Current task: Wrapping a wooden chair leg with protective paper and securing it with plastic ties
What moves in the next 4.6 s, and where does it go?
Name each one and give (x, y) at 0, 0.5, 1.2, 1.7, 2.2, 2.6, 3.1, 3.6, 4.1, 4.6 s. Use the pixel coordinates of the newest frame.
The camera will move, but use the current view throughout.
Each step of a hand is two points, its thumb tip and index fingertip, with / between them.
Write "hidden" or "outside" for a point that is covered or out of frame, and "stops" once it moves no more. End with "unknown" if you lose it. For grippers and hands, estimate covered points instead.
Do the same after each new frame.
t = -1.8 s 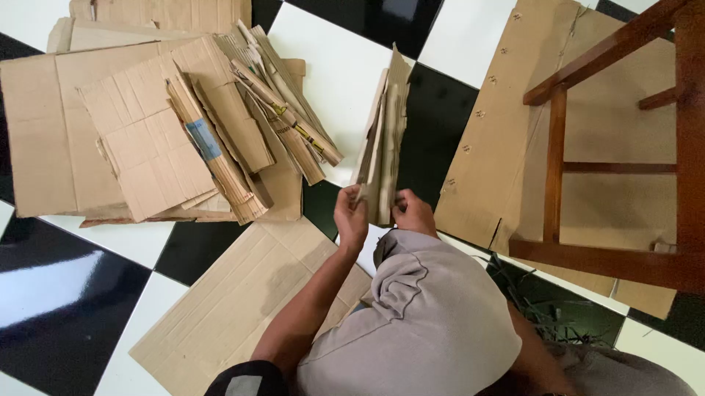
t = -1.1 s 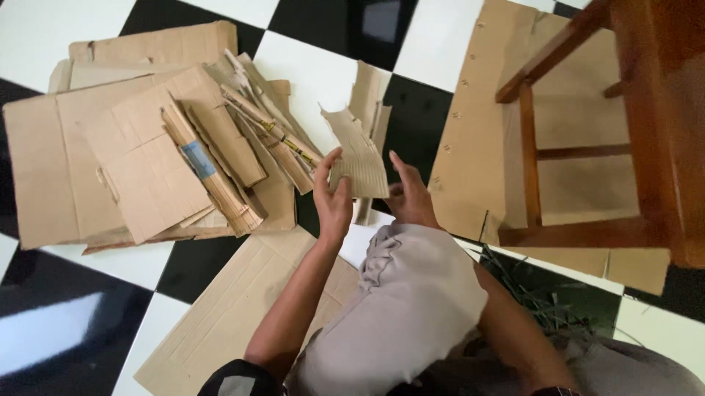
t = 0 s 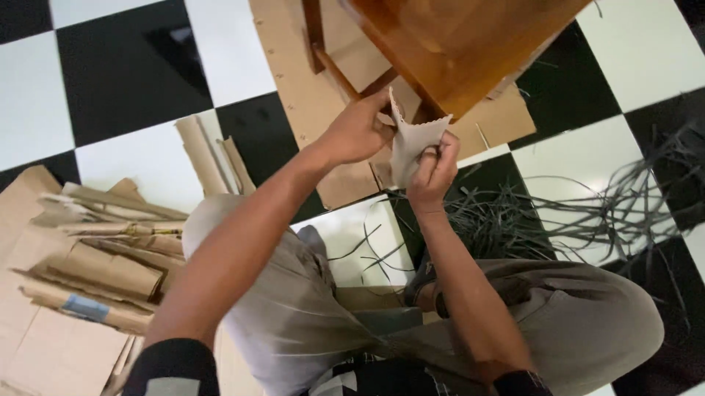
torn corrugated paper piece: (412, 141) (419, 150) (421, 146) (416, 152) (424, 168) stops
black plastic tie: hidden hidden hidden hidden hidden hidden hidden (509, 244) (546, 251) (551, 236)
left hand: (384, 132)/(401, 99) (404, 162)/(403, 117) (428, 160)/(413, 132) (427, 172)/(401, 139) (389, 176)/(377, 158) (401, 239)/(376, 216) (450, 287)/(456, 283) (440, 246)/(439, 221) (444, 309)/(456, 296) (494, 250)/(494, 249)
right hand: (434, 148)/(428, 138) (443, 150)/(448, 149) (430, 162)/(453, 141) (426, 176)/(449, 159) (414, 229)/(431, 200) (425, 255)/(436, 232) (472, 272)/(472, 274) (502, 248)/(500, 246) (550, 254)/(555, 252) (574, 232)/(569, 236)

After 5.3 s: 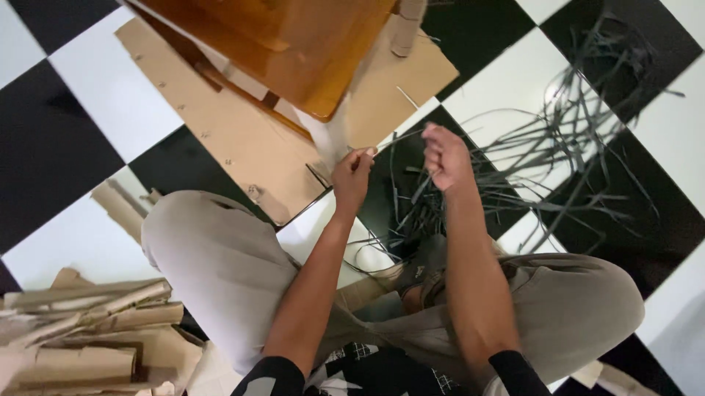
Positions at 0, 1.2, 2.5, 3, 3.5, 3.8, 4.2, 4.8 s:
torn corrugated paper piece: (328, 136) (314, 124) (304, 128) (294, 126) stops
black plastic tie: (399, 139) (311, 136) (300, 131) (304, 132) (322, 134) (322, 140) (325, 147) (319, 140)
left hand: (370, 152)/(373, 151) (321, 142)/(306, 114) (302, 132)/(302, 131) (303, 132)/(308, 132) (309, 134)/(312, 134) (320, 143)/(321, 143) (328, 153)/(327, 152) (321, 155)/(327, 155)
right hand: (427, 129)/(432, 134) (301, 135)/(327, 122) (310, 130)/(325, 118) (312, 132)/(328, 119) (341, 137)/(337, 145) (320, 155)/(317, 160) (322, 176)/(327, 185) (323, 144)/(325, 143)

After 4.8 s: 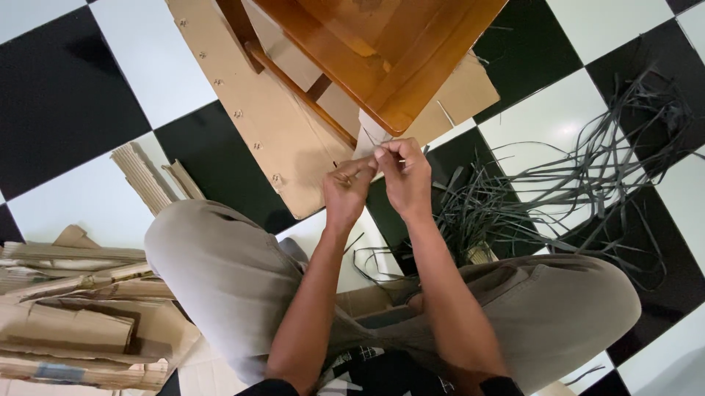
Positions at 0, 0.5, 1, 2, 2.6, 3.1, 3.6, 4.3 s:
left hand: (373, 163)/(378, 164) (371, 169)/(373, 160) (373, 163)/(373, 167) (374, 159)/(377, 161) (376, 157)/(372, 160) (363, 150)/(370, 152) (374, 166)/(382, 148) (360, 149)/(357, 147)
right hand: (377, 152)/(378, 152) (377, 160)/(372, 155) (385, 169)/(377, 165) (385, 164)/(383, 160) (381, 164)/(379, 159) (383, 160)/(380, 164) (385, 157)/(380, 162) (389, 158)/(390, 158)

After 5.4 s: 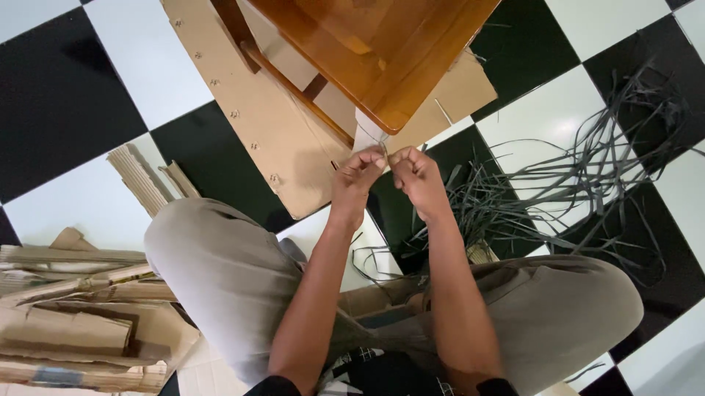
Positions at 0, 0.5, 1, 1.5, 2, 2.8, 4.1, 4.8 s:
left hand: (383, 157)/(382, 157) (388, 165)/(388, 163) (384, 173)/(390, 171) (374, 168)/(386, 163) (372, 145)/(381, 149) (375, 144)/(380, 150) (369, 146)/(369, 146) (364, 135)/(366, 138)
right hand: (394, 162)/(392, 166) (397, 151)/(394, 152) (387, 152)/(387, 151) (382, 155)/(378, 150) (383, 150)/(381, 149) (388, 148)/(389, 151) (387, 150)/(384, 147) (394, 158)/(394, 154)

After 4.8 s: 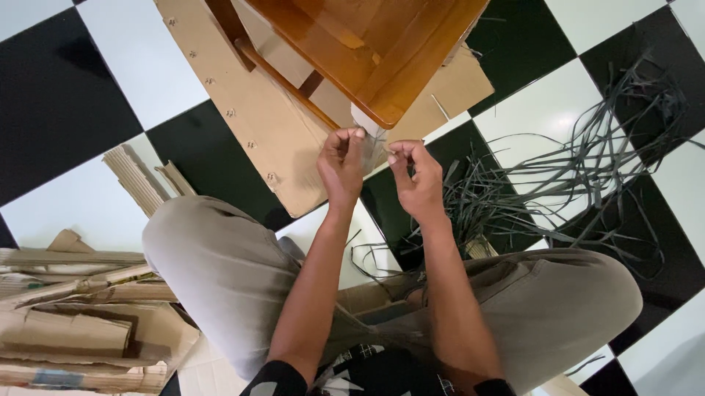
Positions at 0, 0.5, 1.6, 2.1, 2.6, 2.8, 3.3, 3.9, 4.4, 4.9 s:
black plastic tie: hidden hidden hidden hidden (470, 177) (476, 167) (461, 159) (407, 179) (434, 156) (390, 130)
left hand: (360, 132)/(362, 135) (376, 145)/(376, 145) (374, 163)/(374, 173) (409, 215)/(405, 214) (400, 218)/(397, 217) (398, 218)/(395, 217) (407, 199)/(404, 199) (400, 174)/(400, 173) (378, 152)/(339, 119) (351, 148)/(356, 114)
right hand: (390, 154)/(390, 150) (381, 161)/(378, 164) (403, 187)/(399, 190) (460, 202)/(463, 199) (457, 185)/(464, 179) (475, 175)/(477, 169) (475, 150)/(474, 144) (417, 187)/(414, 183) (447, 147)/(446, 147) (395, 130)/(393, 117)

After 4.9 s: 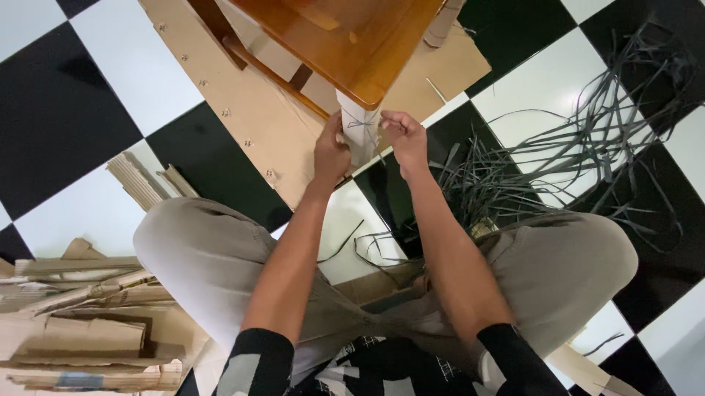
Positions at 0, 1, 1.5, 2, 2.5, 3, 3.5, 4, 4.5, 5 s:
black plastic tie: (380, 124) (376, 136) (370, 153) (369, 156) (370, 153) (377, 142) (372, 149) (373, 148) (369, 152) (372, 156)
left hand: (344, 146)/(346, 111) (333, 140)/(333, 143) (343, 156)/(342, 152) (361, 152)/(359, 154) (356, 153)/(355, 151) (348, 143)/(345, 143) (349, 150)/(346, 150) (348, 145)/(347, 146) (366, 146)/(366, 146) (366, 151)/(365, 147)
right hand: (385, 125)/(382, 111) (383, 130)/(378, 130) (383, 144)/(381, 149) (371, 160)/(373, 163) (376, 157)/(373, 154) (380, 149)/(378, 143) (380, 153)/(376, 148) (381, 151)/(377, 147) (370, 157)/(366, 158) (364, 165)/(359, 167)

